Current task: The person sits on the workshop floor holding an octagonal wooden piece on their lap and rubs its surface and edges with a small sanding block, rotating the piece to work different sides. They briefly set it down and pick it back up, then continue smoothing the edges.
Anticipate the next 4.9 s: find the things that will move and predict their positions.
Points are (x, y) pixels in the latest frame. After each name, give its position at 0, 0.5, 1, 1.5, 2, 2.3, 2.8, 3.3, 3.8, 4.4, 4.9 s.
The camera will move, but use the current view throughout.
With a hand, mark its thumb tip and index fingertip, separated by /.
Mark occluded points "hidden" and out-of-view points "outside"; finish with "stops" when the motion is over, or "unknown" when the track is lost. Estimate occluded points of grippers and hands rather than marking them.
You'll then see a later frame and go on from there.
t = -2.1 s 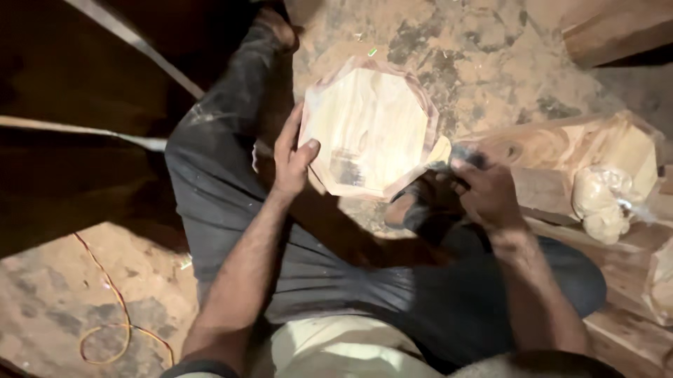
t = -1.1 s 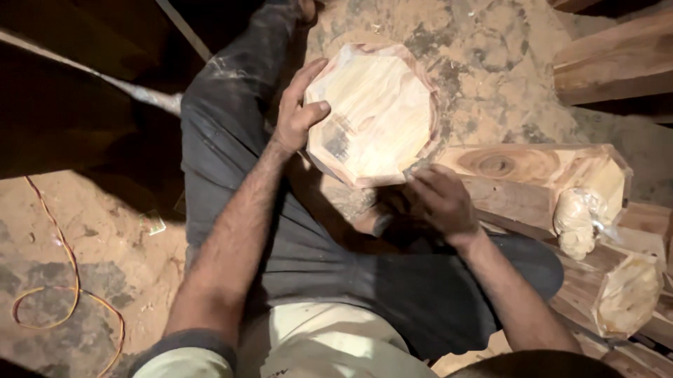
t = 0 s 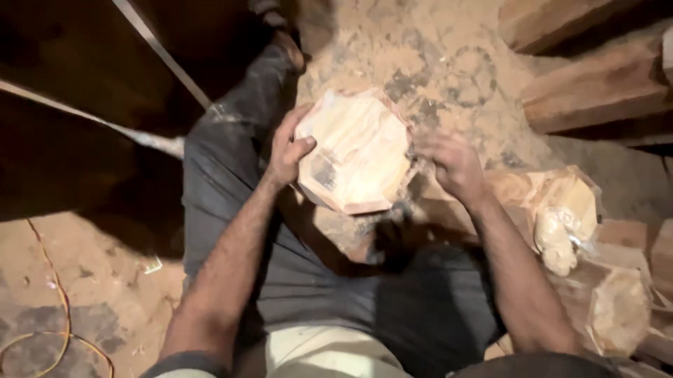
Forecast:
octagonal wooden column: (352, 151) (360, 145) (362, 148) (352, 147) (353, 147) (357, 150) (360, 153) (364, 150) (366, 147) (369, 140) (367, 147)
small dark scraper with putty: (414, 153) (434, 132) (418, 155) (381, 199) (414, 208) (359, 217) (355, 217) (345, 213) (328, 175) (333, 168) (365, 208)
left hand: (311, 147)/(312, 108) (315, 137)/(314, 102) (317, 144)/(314, 107) (308, 138)/(304, 105) (286, 145)/(292, 136) (288, 154)/(315, 154) (290, 150)/(318, 149) (293, 152)/(320, 153) (296, 143)/(324, 148) stops
right hand: (440, 164)/(416, 153) (452, 136)/(437, 125) (429, 158)/(415, 152) (390, 205)/(381, 203) (411, 208)/(410, 197) (376, 232)/(359, 204) (376, 232)/(350, 209) (358, 218)/(341, 202) (331, 199)/(322, 174) (338, 167)/(325, 160) (384, 222)/(359, 209)

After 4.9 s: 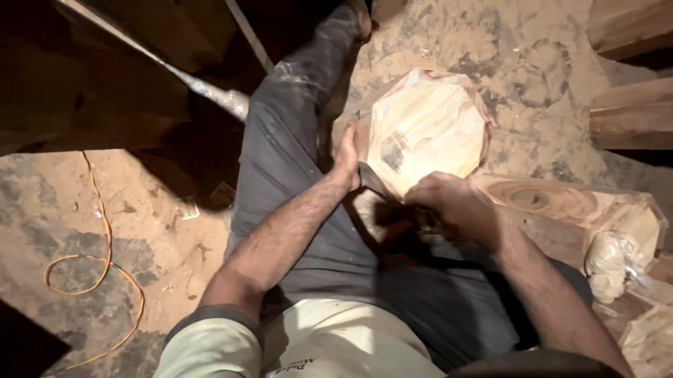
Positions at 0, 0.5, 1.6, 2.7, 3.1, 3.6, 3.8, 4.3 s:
octagonal wooden column: (421, 135) (419, 130) (401, 137) (402, 142) (403, 141) (412, 142) (414, 144) (422, 142)
small dark scraper with putty: (414, 202) (393, 158) (482, 187) (455, 223) (426, 221) (483, 182) (476, 191) (449, 169)
left hand: (351, 119)/(376, 126) (350, 114)/(373, 122) (339, 123)/(365, 129) (339, 125)/(364, 125) (336, 128)/(360, 130) (345, 128)/(363, 131) (347, 129)/(367, 132) (354, 119)/(366, 122)
right hand: (431, 219)/(408, 201) (402, 159)/(388, 150) (480, 189)/(486, 186) (454, 231)/(458, 219) (412, 229)/(415, 228) (489, 184)/(484, 168) (475, 195)/(472, 184) (446, 174)/(440, 163)

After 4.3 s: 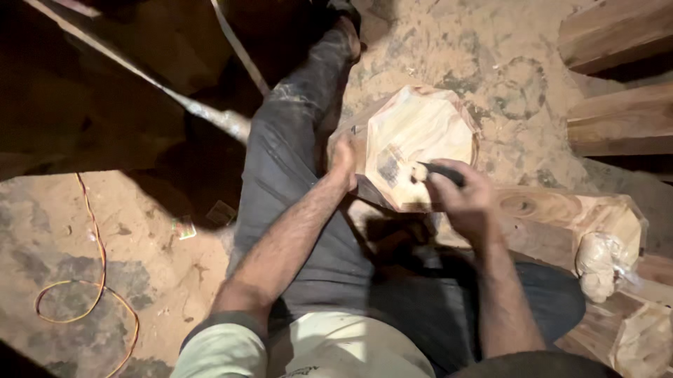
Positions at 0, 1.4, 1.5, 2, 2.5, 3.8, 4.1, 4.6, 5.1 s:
octagonal wooden column: (412, 149) (417, 150) (417, 151) (412, 159) (415, 158) (414, 167) (411, 169) (406, 159) (398, 162)
small dark scraper with putty: (440, 173) (394, 167) (399, 144) (429, 163) (395, 133) (468, 115) (427, 116) (382, 153) (473, 159)
left hand: (346, 128)/(357, 132) (357, 130)/(353, 140) (354, 128)/(361, 138) (351, 138)/(360, 141) (358, 140)/(357, 138) (367, 145)/(363, 148) (363, 143)/(361, 143) (343, 131)/(357, 132) (337, 138)/(356, 141)
right hand: (437, 178)/(431, 168) (397, 165)/(388, 158) (404, 148)/(396, 138) (419, 169)/(414, 158) (399, 155)/(390, 138) (467, 115)/(465, 109) (426, 115)/(423, 107) (385, 159)/(380, 146) (475, 160)/(477, 146)

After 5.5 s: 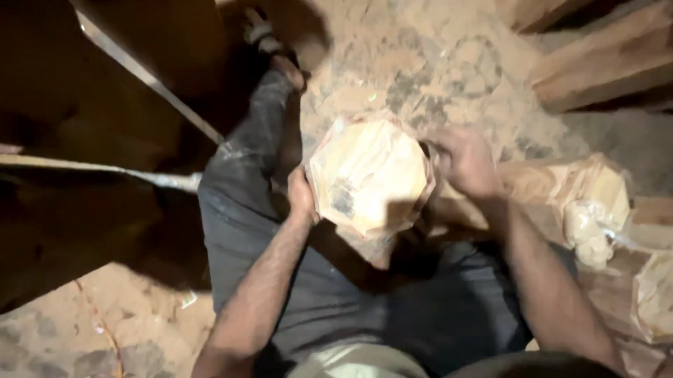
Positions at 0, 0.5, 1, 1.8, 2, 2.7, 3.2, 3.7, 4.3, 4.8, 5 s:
octagonal wooden column: (369, 174) (359, 178) (355, 180) (360, 179) (352, 187) (349, 173) (342, 168) (334, 169) (355, 158) (363, 156) (364, 153)
small dark scraper with putty: (431, 151) (422, 155) (399, 156) (383, 128) (379, 138) (408, 209) (425, 154) (407, 150) (326, 172) (333, 152) (321, 165)
left hand: (303, 164)/(326, 158) (294, 169)/(313, 163) (292, 169)/(313, 166) (297, 171)/(319, 164) (292, 174)/(312, 166) (288, 162)/(306, 154) (282, 158)/(298, 153) (261, 156)/(284, 151) (288, 166)/(305, 169) (300, 164)/(308, 166) (299, 163)/(308, 166)
right hand: (432, 157)/(420, 140) (432, 172)/(410, 151) (413, 158)/(402, 144) (396, 131)/(374, 122) (392, 142)/(372, 138) (419, 206)/(411, 190) (420, 157)/(415, 145) (398, 153)/(394, 142) (336, 175)/(318, 173) (344, 156)/(328, 146) (331, 166)/(314, 159)

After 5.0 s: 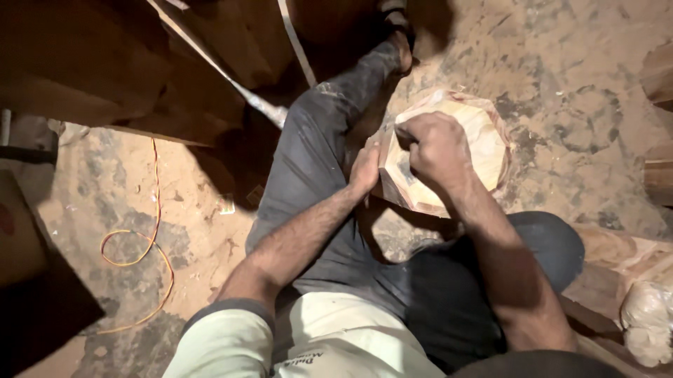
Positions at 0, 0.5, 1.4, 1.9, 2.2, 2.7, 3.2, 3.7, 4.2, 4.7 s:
octagonal wooden column: (442, 153) (440, 155) (416, 166) (424, 175) (412, 172) (418, 174) (418, 195) (457, 156) (444, 139) (443, 138)
small dark scraper with putty: (405, 136) (432, 168) (510, 141) (497, 169) (504, 176) (477, 162) (466, 173) (535, 163) (503, 155) (517, 149)
left hand: (377, 136)/(382, 145) (372, 138)/(381, 151) (370, 130)/(385, 132) (384, 131)/(400, 136) (370, 130)/(385, 133) (379, 134)/(395, 137) (371, 143)/(393, 156) (393, 111)/(411, 122) (362, 94)/(391, 96) (372, 93)/(398, 88)
right hand: (414, 141)/(401, 128) (432, 172)/(425, 160) (507, 141)/(504, 136) (514, 181)/(490, 156) (516, 185)/(500, 161) (478, 159)/(480, 158) (459, 168)/(454, 168) (531, 168)/(520, 162) (506, 155)/(499, 149) (517, 145)/(506, 138)

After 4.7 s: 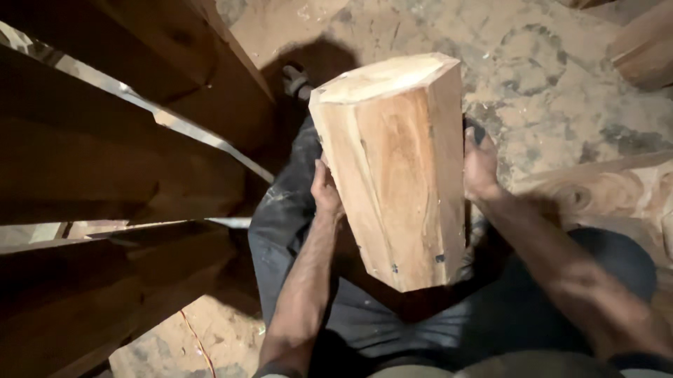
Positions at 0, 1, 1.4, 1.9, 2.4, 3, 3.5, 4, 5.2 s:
octagonal wooden column: (391, 173) (419, 197) stops
small dark scraper with putty: (472, 128) (486, 154) (542, 126) (551, 125) (560, 106) (554, 107) (550, 112) (543, 112) (494, 196)
left hand: (316, 161)/(337, 141) (342, 175)/(365, 169) (471, 316)/(487, 259) (337, 128)/(328, 110) (338, 129)/(333, 127) (355, 203)/(354, 183) (320, 183)/(317, 170) (403, 309)/(406, 281) (411, 172)/(379, 138)
right hand: (469, 126)/(456, 124) (482, 146)/(472, 151) (552, 131)/(546, 123) (560, 126)/(552, 116) (572, 107)/(562, 95) (564, 109)/(553, 98) (558, 116)/(553, 107) (549, 119)/(542, 108) (505, 206)/(499, 189)

